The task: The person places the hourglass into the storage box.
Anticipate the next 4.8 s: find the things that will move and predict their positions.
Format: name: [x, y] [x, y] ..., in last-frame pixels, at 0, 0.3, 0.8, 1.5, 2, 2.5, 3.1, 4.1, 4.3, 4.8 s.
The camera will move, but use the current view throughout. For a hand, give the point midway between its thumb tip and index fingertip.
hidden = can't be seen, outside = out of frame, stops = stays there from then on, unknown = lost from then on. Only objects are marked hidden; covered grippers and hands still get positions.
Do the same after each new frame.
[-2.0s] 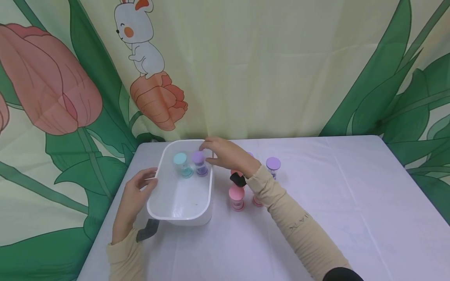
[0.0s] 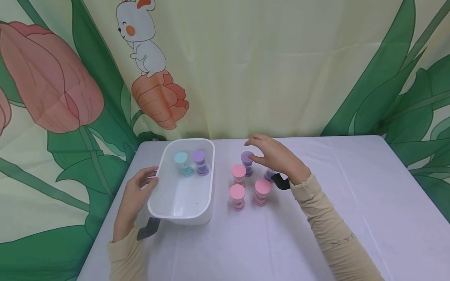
purple hourglass: [271, 175] [271, 175] [271, 175] [271, 175] [272, 170] [272, 170] [269, 163] [260, 156] [256, 154] [246, 148]
right hand: [251, 153] [256, 155] [264, 158] [270, 162] [271, 165] [271, 165] [270, 158] [261, 149] [258, 148] [247, 143]

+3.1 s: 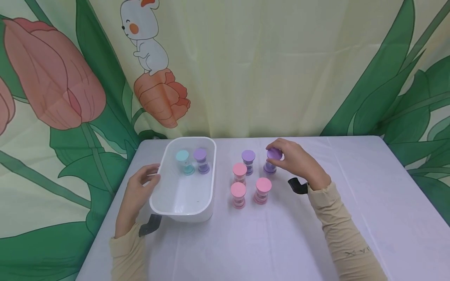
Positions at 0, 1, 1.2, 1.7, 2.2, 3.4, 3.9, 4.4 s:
purple hourglass: [272, 161] [264, 153] [261, 151] [251, 146] [240, 142] [213, 150] [205, 151] [197, 155]
right hand: [271, 157] [263, 148] [260, 147] [249, 141] [236, 139] [208, 146] [201, 148] [192, 152]

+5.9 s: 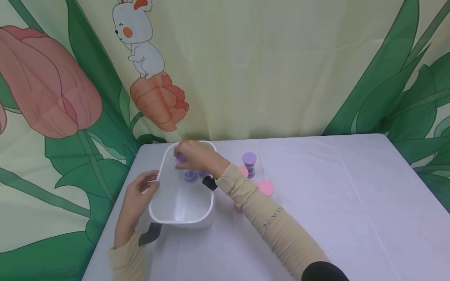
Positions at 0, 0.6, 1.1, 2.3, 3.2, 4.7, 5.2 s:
purple hourglass: [187, 169] [182, 172] [183, 176] stops
right hand: [177, 164] [173, 168] [174, 174] [173, 174] [184, 171] [217, 172] [233, 173]

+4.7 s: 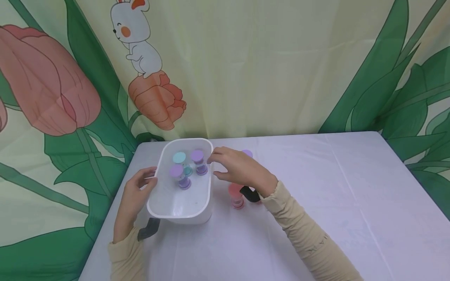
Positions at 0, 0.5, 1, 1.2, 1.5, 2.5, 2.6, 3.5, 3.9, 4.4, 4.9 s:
pink hourglass: [260, 190] [260, 190] [260, 190] [260, 190] [260, 190] [261, 191] [261, 191] [258, 182] [257, 176] [253, 173] [245, 169]
right hand: [214, 169] [229, 170] [245, 174] [249, 176] [252, 179] [259, 187] [259, 188] [255, 178] [255, 171] [251, 166] [245, 163]

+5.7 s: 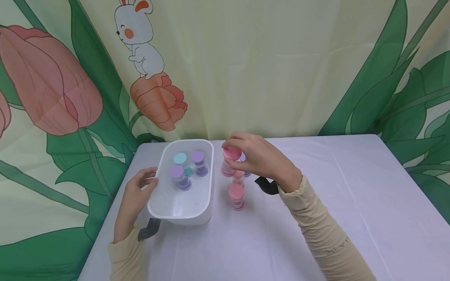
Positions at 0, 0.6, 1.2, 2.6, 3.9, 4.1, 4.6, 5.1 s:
pink hourglass: [230, 161] [222, 157] [215, 156] [201, 160] [199, 166] [199, 167] [200, 170] [201, 173]
right hand: [229, 156] [219, 152] [212, 152] [196, 155] [192, 163] [193, 163] [195, 165] [196, 168]

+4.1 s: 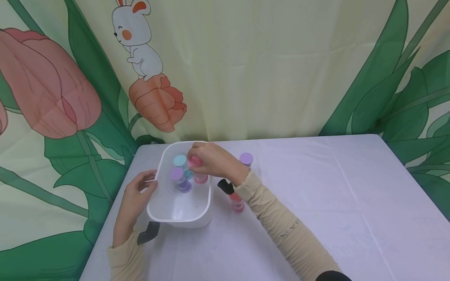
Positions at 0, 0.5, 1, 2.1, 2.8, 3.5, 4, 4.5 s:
pink hourglass: [198, 169] [200, 172] [200, 175] [200, 178] stops
right hand: [192, 165] [194, 167] [196, 170] [195, 173] [197, 170] [212, 164] [224, 162] [233, 161]

